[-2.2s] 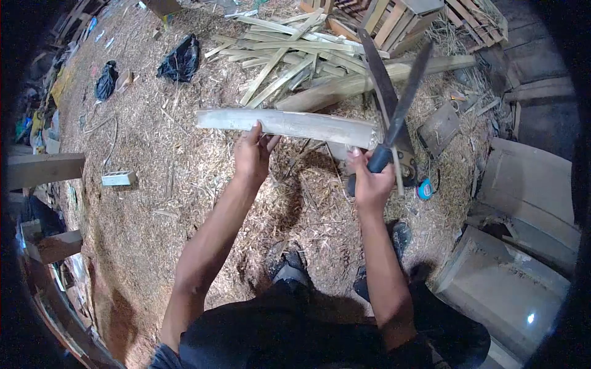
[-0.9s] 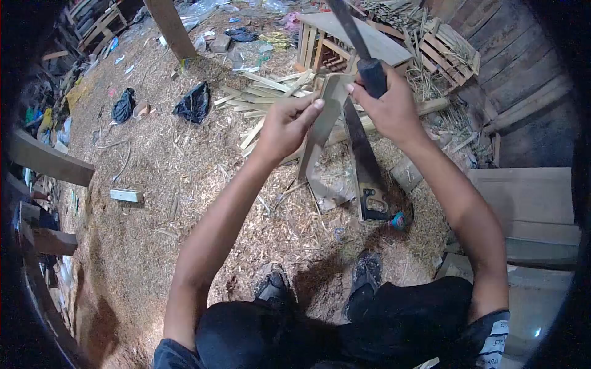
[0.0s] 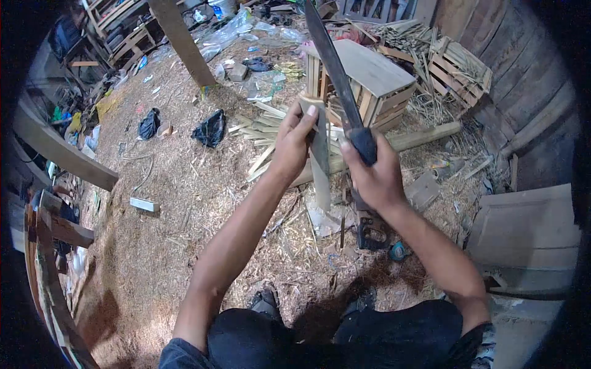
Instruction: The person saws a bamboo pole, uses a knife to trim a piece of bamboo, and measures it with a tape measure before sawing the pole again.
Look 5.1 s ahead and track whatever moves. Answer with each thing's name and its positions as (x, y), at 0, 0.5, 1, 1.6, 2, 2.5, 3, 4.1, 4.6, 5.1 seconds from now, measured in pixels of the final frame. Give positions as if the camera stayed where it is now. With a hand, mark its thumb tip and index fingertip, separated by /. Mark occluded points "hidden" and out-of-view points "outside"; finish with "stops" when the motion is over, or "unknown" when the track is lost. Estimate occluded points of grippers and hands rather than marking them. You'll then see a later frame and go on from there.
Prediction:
flat bamboo piece: (319, 150) (314, 158) (307, 160) (311, 164) (311, 165) (306, 158) (305, 158) (324, 153) stops
long knife with black handle: (345, 97) (329, 123) (325, 168) (327, 202) (330, 227) (333, 226) (330, 205) (344, 168) (338, 172) (331, 204)
left hand: (313, 107)/(321, 100) (307, 123)/(314, 116) (294, 122)/(302, 125) (298, 128)/(301, 127) (295, 126)/(300, 123) (291, 118)/(292, 116) (289, 122)/(291, 99) (321, 130)/(322, 116) (315, 130)/(316, 118) (313, 127)/(311, 115)
right hand: (345, 146)/(353, 141) (330, 168)/(339, 159) (323, 206)/(332, 198) (321, 236)/(329, 230) (325, 246)/(332, 248) (326, 242)/(328, 253) (324, 236)/(328, 238) (340, 211)/(336, 209) (329, 210)/(332, 207) (327, 225)/(329, 227)

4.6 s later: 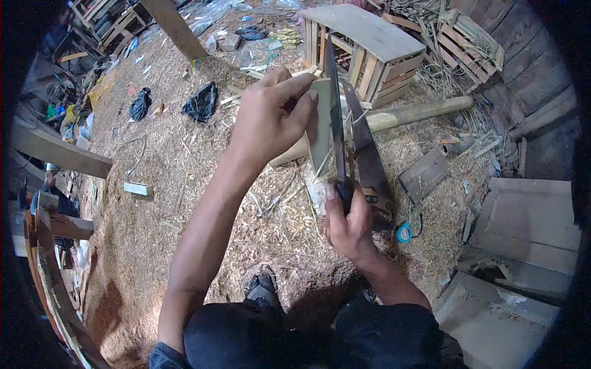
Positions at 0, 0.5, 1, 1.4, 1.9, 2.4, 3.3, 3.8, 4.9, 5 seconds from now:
flat bamboo piece: (319, 125) (319, 124) (314, 123) (308, 121) (297, 115) (305, 130) (307, 129) (264, 149) (330, 142) (329, 141)
long knife with black handle: (339, 148) (332, 181) (333, 177) (353, 146) (344, 182) (339, 182) (346, 194) (334, 204) (350, 93) (349, 92)
left hand: (309, 96)/(309, 80) (306, 91)/(303, 77) (307, 99)/(297, 101) (306, 104)/(304, 97) (267, 63)/(305, 67) (299, 92)/(297, 94) (305, 80)/(296, 81) (201, 117)/(220, 120) (340, 138)/(338, 125) (337, 141)/(336, 121)
right hand: (328, 194)/(332, 188) (327, 204)/(330, 207) (325, 203)/(330, 205) (337, 199)/(342, 194) (333, 213)/(338, 220) (327, 216)/(331, 218) (335, 223)/(339, 227) (329, 227)/(330, 235) (356, 165)/(369, 124) (357, 164)/(370, 127)

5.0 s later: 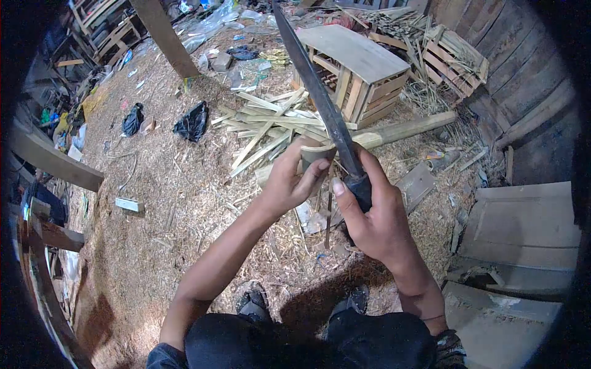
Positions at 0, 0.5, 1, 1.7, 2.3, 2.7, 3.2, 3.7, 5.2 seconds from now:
flat bamboo piece: (315, 164) (328, 163) (327, 167) (324, 165) (332, 161) (330, 162) (340, 157) (334, 158) (266, 164)
long knife with black handle: (332, 120) (353, 118) (351, 122) (354, 120) (355, 125) (355, 130) (354, 136) (352, 137) (318, 225)
left hand: (322, 164)/(321, 145) (320, 127)/(317, 103) (329, 157)/(325, 139) (323, 151)/(317, 136) (284, 72)/(286, 62) (412, 37)/outside (338, 121)/(332, 104) (330, 143)/(331, 134) (215, 118)/(224, 119)
right hand: (339, 186)/(351, 152) (353, 179)/(362, 172) (350, 184)/(355, 182) (346, 186)/(352, 180) (356, 180)/(362, 179) (357, 186)/(365, 186) (352, 182)/(364, 176) (345, 183)/(352, 178) (310, 244)/(318, 244)

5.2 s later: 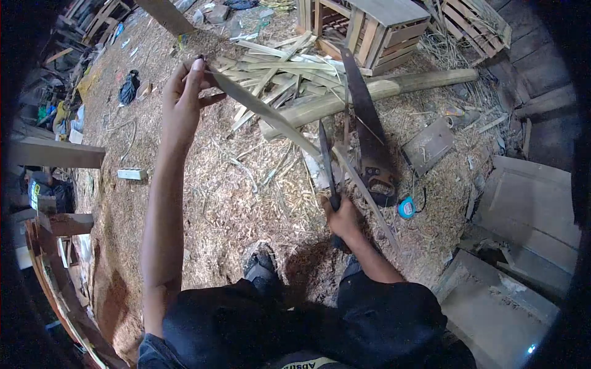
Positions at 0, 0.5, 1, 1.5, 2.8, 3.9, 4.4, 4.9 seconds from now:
flat bamboo piece: (266, 113) (243, 135) (266, 133) (252, 127) (265, 167) (256, 170) (256, 170) (261, 170)
long knife with black handle: (330, 180) (319, 177) (325, 167) (341, 170) (318, 195) (313, 189) stops
blue and pink tape measure: (407, 208) (407, 208) (407, 208) (407, 208) (407, 208) (360, 204) (316, 196) (327, 161)
left hand: (200, 65)/(212, 65) (156, 99)/(192, 91) (207, 91)/(219, 70) (160, 103)/(187, 96) (223, 185)/(210, 175) (345, 196)/(352, 188) (258, 196)/(258, 185) (199, 179)/(197, 177)
right hand: (321, 201)/(330, 201) (315, 203)/(323, 196) (317, 199)/(329, 194) (330, 198)/(339, 196) (326, 221)/(334, 203) (357, 216)/(362, 190) (315, 209)/(313, 187) (324, 164)/(327, 156)

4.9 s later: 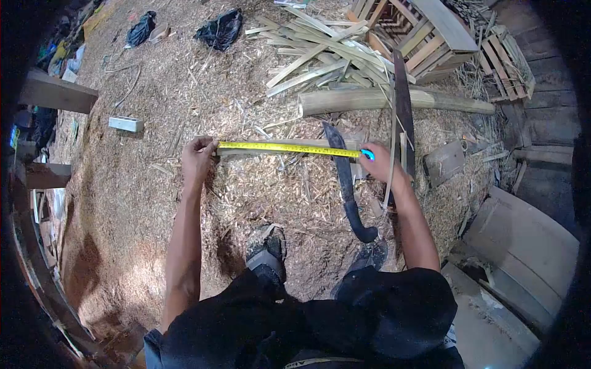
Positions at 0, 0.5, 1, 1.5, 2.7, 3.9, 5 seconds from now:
flat bamboo piece: (282, 147) (283, 144) (286, 141) (287, 140) (292, 156) (288, 161) (330, 167)
long knife with black handle: (345, 183) (345, 183) (345, 183) (345, 183) (356, 177) (371, 185) (371, 185)
blue and pink tape measure: (368, 155) (369, 145) (368, 147) (368, 148) (250, 181) (251, 195) (289, 207)
left hand: (216, 143)/(211, 141) (206, 147)/(202, 143) (213, 145)/(213, 146) (213, 142)/(213, 143) (224, 171)/(225, 170) (225, 180)/(224, 181) (271, 196)/(268, 196)
right hand: (361, 157)/(363, 149) (365, 146)/(360, 140) (362, 149)/(360, 145) (362, 152)/(361, 146) (350, 192)/(367, 181) (272, 223)/(274, 188) (286, 214)/(294, 198)

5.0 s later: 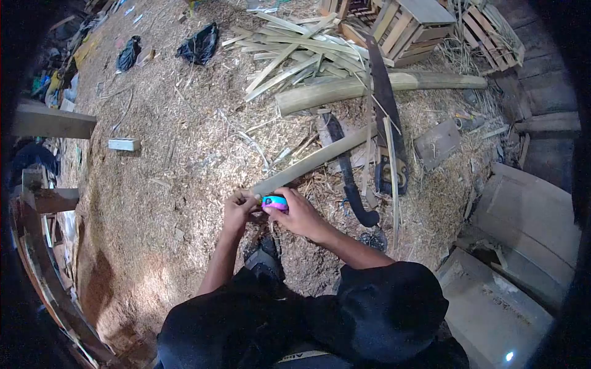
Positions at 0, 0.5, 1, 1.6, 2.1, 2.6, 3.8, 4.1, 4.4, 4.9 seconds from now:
flat bamboo piece: (312, 161) (308, 161) (307, 158) (307, 158) (297, 163) (291, 156) (282, 156) (264, 164) (279, 161) (284, 160)
blue and pink tape measure: (274, 204) (275, 206) (275, 194) (308, 183) (352, 152) (346, 155) (340, 151) (320, 162) (355, 160) (361, 157)
left hand: (257, 195)/(254, 196) (254, 191)/(254, 193) (266, 195)/(268, 192) (273, 200)/(267, 200) (252, 189)/(250, 195) (238, 173)/(234, 175) (233, 167)/(235, 168) (218, 177)/(218, 178) stops
right hand: (269, 211)/(278, 195) (271, 214)/(274, 202) (275, 207)/(275, 181) (311, 190)/(308, 169) (357, 158)/(354, 137) (353, 161)/(351, 145) (345, 158)/(345, 144) (326, 167)/(326, 154) (355, 166)/(358, 149) (356, 162)/(360, 152)

